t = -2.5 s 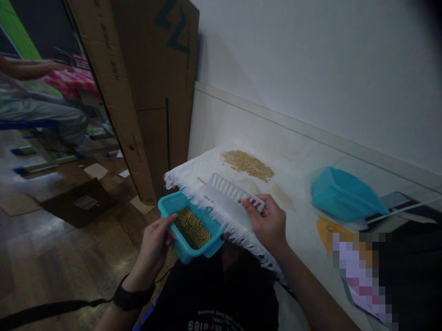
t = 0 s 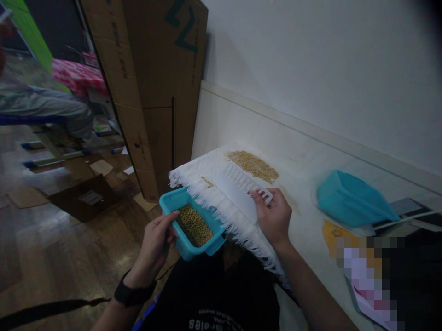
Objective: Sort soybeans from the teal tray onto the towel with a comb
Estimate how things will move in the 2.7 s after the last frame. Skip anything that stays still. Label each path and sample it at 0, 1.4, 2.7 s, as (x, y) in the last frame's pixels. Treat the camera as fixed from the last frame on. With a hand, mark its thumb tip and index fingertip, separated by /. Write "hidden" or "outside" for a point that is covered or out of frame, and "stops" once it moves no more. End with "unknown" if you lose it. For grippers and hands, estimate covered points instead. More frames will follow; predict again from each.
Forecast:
white slotted plastic comb: (243, 188) (239, 183) (229, 178)
teal tray with green beans: (192, 225) (189, 223) (184, 217)
left hand: (178, 212)/(174, 229) (175, 210)/(171, 228) (171, 207)/(166, 222)
right hand: (252, 192)/(258, 195) (248, 186)/(254, 188) (238, 182)/(243, 184)

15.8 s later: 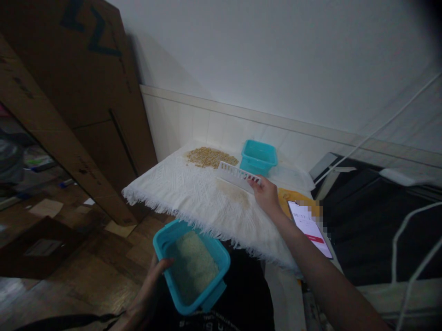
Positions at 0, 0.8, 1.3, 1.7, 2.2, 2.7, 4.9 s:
white slotted plastic comb: (238, 177) (229, 166) (226, 174) (226, 175) (221, 171) (251, 178) (216, 174)
small pile of white rice: (233, 192) (233, 192) (232, 191) (229, 192) (227, 193) (228, 192) (216, 194)
right hand: (249, 179)/(248, 179) (240, 168)/(240, 169) (238, 175)/(237, 176) (239, 175)/(237, 176) (232, 174)/(232, 175) (259, 182)/(257, 178) (227, 176)/(227, 178)

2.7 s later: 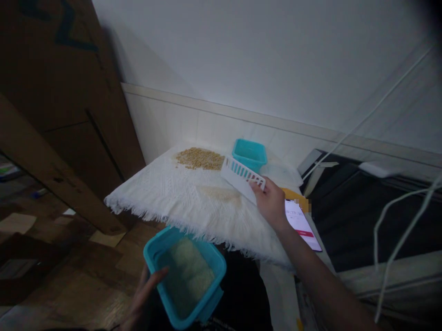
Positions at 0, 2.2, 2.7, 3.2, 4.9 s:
white slotted plastic comb: (242, 178) (207, 176) (207, 186) (203, 185) (195, 187)
small pile of white rice: (220, 194) (207, 197) (206, 198) (205, 199) (200, 199)
right hand: (250, 183)/(248, 178) (218, 178)/(218, 179) (221, 186)/(219, 185) (216, 188)/(210, 185) (212, 191)/(204, 189)

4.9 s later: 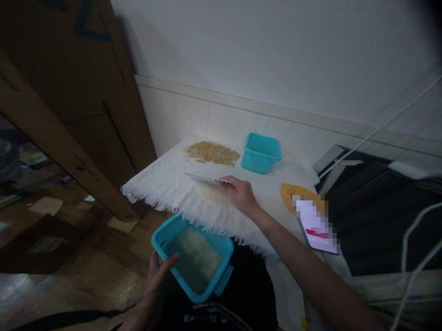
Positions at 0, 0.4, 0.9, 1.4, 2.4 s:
white slotted plastic comb: (207, 180) (251, 182) (246, 215) (265, 211) (236, 240)
left hand: (178, 251)/(169, 242) (178, 250)/(167, 241) (184, 250)/(172, 242) (188, 251)/(178, 243) (182, 249)/(173, 239)
right hand: (223, 185)/(215, 182) (261, 190)/(262, 182) (265, 234)/(253, 221) (280, 226)/(280, 217) (255, 259)/(246, 246)

